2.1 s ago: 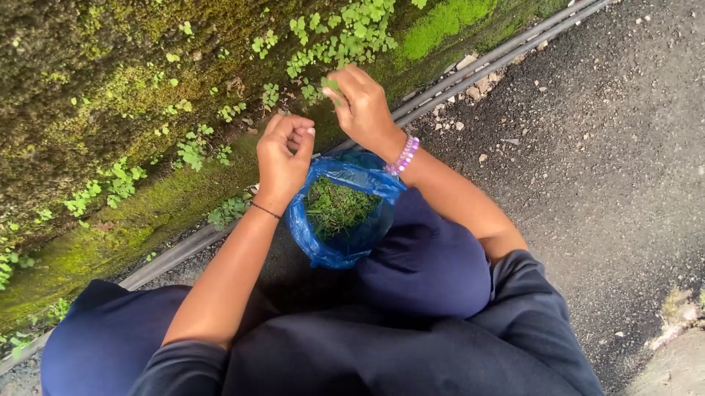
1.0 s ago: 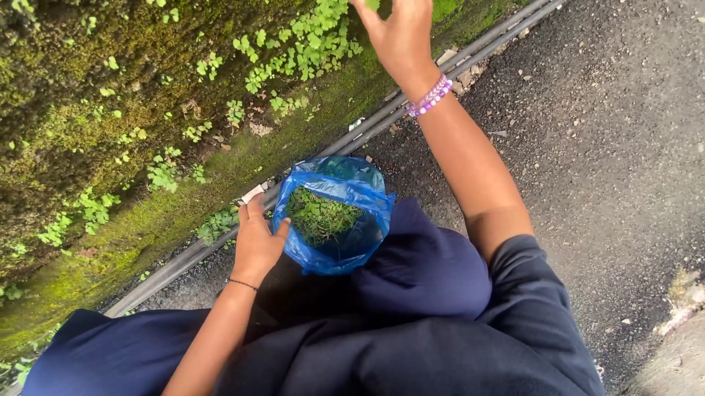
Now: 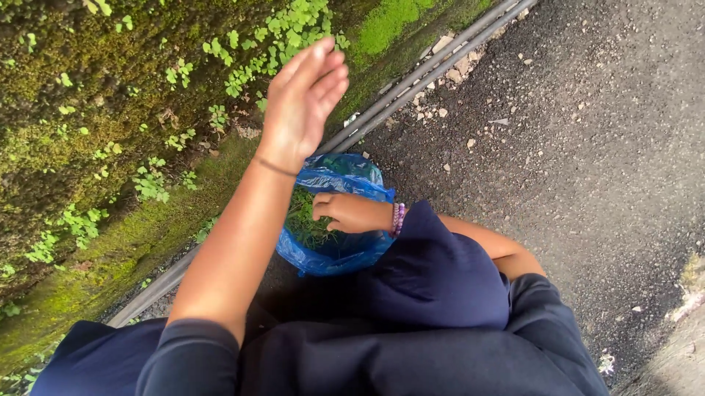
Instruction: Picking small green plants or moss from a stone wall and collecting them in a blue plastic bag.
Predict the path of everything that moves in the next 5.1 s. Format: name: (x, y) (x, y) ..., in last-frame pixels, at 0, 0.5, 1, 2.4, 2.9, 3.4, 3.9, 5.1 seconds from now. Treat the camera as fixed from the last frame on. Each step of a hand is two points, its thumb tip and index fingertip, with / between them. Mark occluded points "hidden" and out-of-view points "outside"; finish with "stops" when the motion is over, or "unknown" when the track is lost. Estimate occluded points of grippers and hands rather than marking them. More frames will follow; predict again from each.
small green leafy sprig: hidden hidden hidden hidden hidden (312, 41) (317, 208) hidden
left hand: (318, 55)/(328, 42) outside/(316, 2) (305, 60)/(314, 60) (294, 146)/(298, 155) (291, 95)/(293, 88) (286, 62)/(288, 47) (281, 28)/(297, 31) (301, 224)/(294, 223)
right hand: (328, 229)/(316, 221) (328, 225)/(316, 216) (335, 184)/(329, 176) (323, 208)/(337, 216) (289, 34)/(302, 42) (304, 21)/(304, 25) (321, 218)/(329, 221) (336, 222)/(338, 224)

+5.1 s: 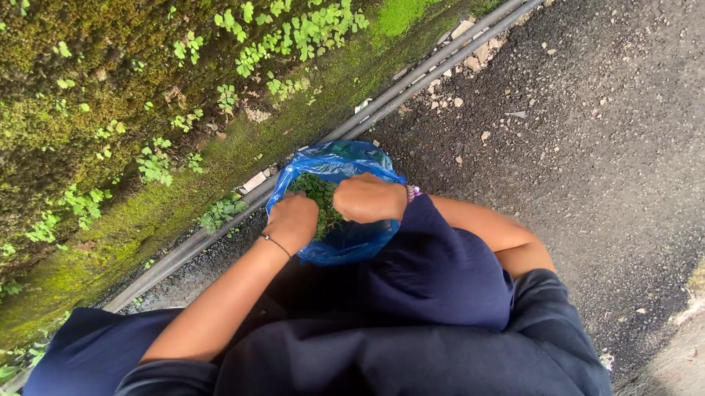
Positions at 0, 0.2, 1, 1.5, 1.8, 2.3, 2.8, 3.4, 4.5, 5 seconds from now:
left hand: (306, 210)/(299, 210) (318, 204)/(307, 203) (330, 154)/(329, 144) (314, 136)/(313, 127) (322, 141)/(321, 130) (318, 137)/(318, 127) (303, 139)/(303, 132) (308, 140)/(308, 132) (305, 143)/(307, 134) (300, 137)/(302, 130)
right hand: (344, 211)/(345, 213) (338, 116)/(355, 126) (357, 8)/(347, 19) (343, 213)/(341, 202) (346, 37)/(357, 14) (351, 33)/(350, 52) (327, 160)/(331, 167) (334, 39)/(347, 68) (322, 12)/(336, 35) (331, 171)/(330, 174)

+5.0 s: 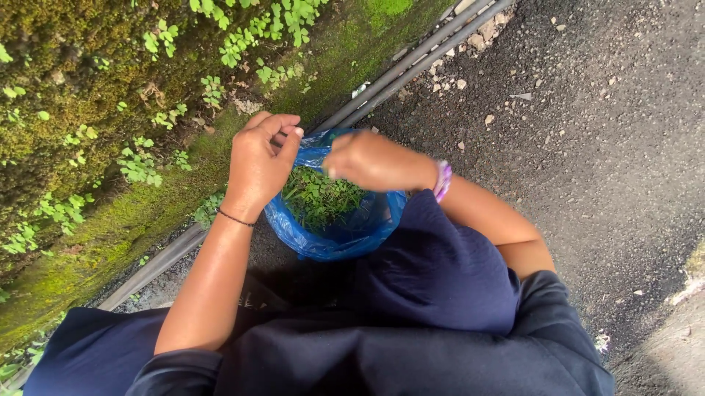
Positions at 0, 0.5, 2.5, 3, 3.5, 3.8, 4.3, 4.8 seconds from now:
small green leafy sprig: hidden hidden hidden hidden hidden hidden (279, 26) (279, 78)
left hand: (297, 132)/(299, 124) (301, 135)/(303, 126) (295, 136)/(298, 127) (294, 135)/(297, 124) (293, 135)/(296, 125) (286, 130)/(289, 120) (283, 132)/(287, 122) (275, 97)/(283, 82)
right hand: (331, 169)/(330, 172) (291, 32)/(318, 32) unknown

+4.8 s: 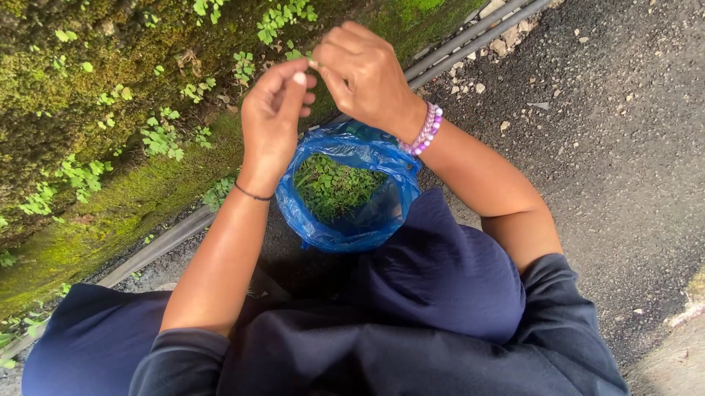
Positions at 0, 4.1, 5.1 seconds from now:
left hand: (302, 79)/(311, 65) (299, 102)/(309, 94) (291, 96)/(303, 88)
right hand: (322, 56)/(323, 73) (352, 25)/(345, 45) unknown

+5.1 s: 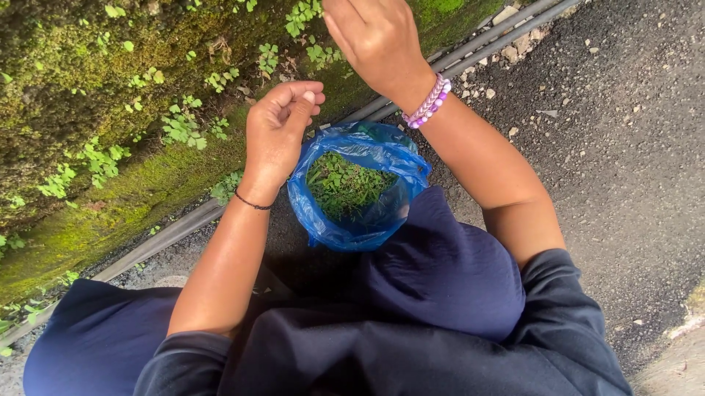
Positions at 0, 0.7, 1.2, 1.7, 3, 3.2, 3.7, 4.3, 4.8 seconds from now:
left hand: (311, 95)/(322, 87) (309, 92)/(321, 83) (302, 95)/(314, 86) (292, 92)/(306, 83) (282, 101)/(294, 100) (289, 101)/(299, 112) (306, 109)/(314, 114) (306, 93)/(313, 83) (307, 38)/(310, 23)

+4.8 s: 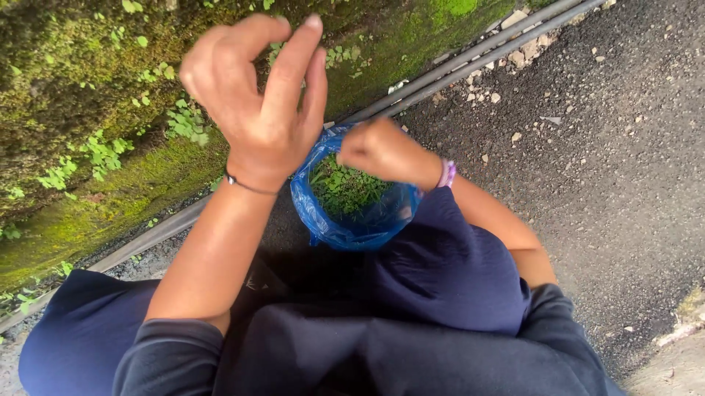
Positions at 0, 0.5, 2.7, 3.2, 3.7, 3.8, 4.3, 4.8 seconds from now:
small green leafy sprig: hidden hidden (337, 59) (337, 59) (337, 59) (337, 59) (337, 59) (298, 44)
left hand: (313, 41)/(317, 26) outside (365, 183)/(367, 181) (277, 2)/outside outside outside (356, 203)/(349, 210) (289, 104)/(300, 109)
right hand: (338, 155)/(343, 164) (341, 200)/(339, 193) unknown

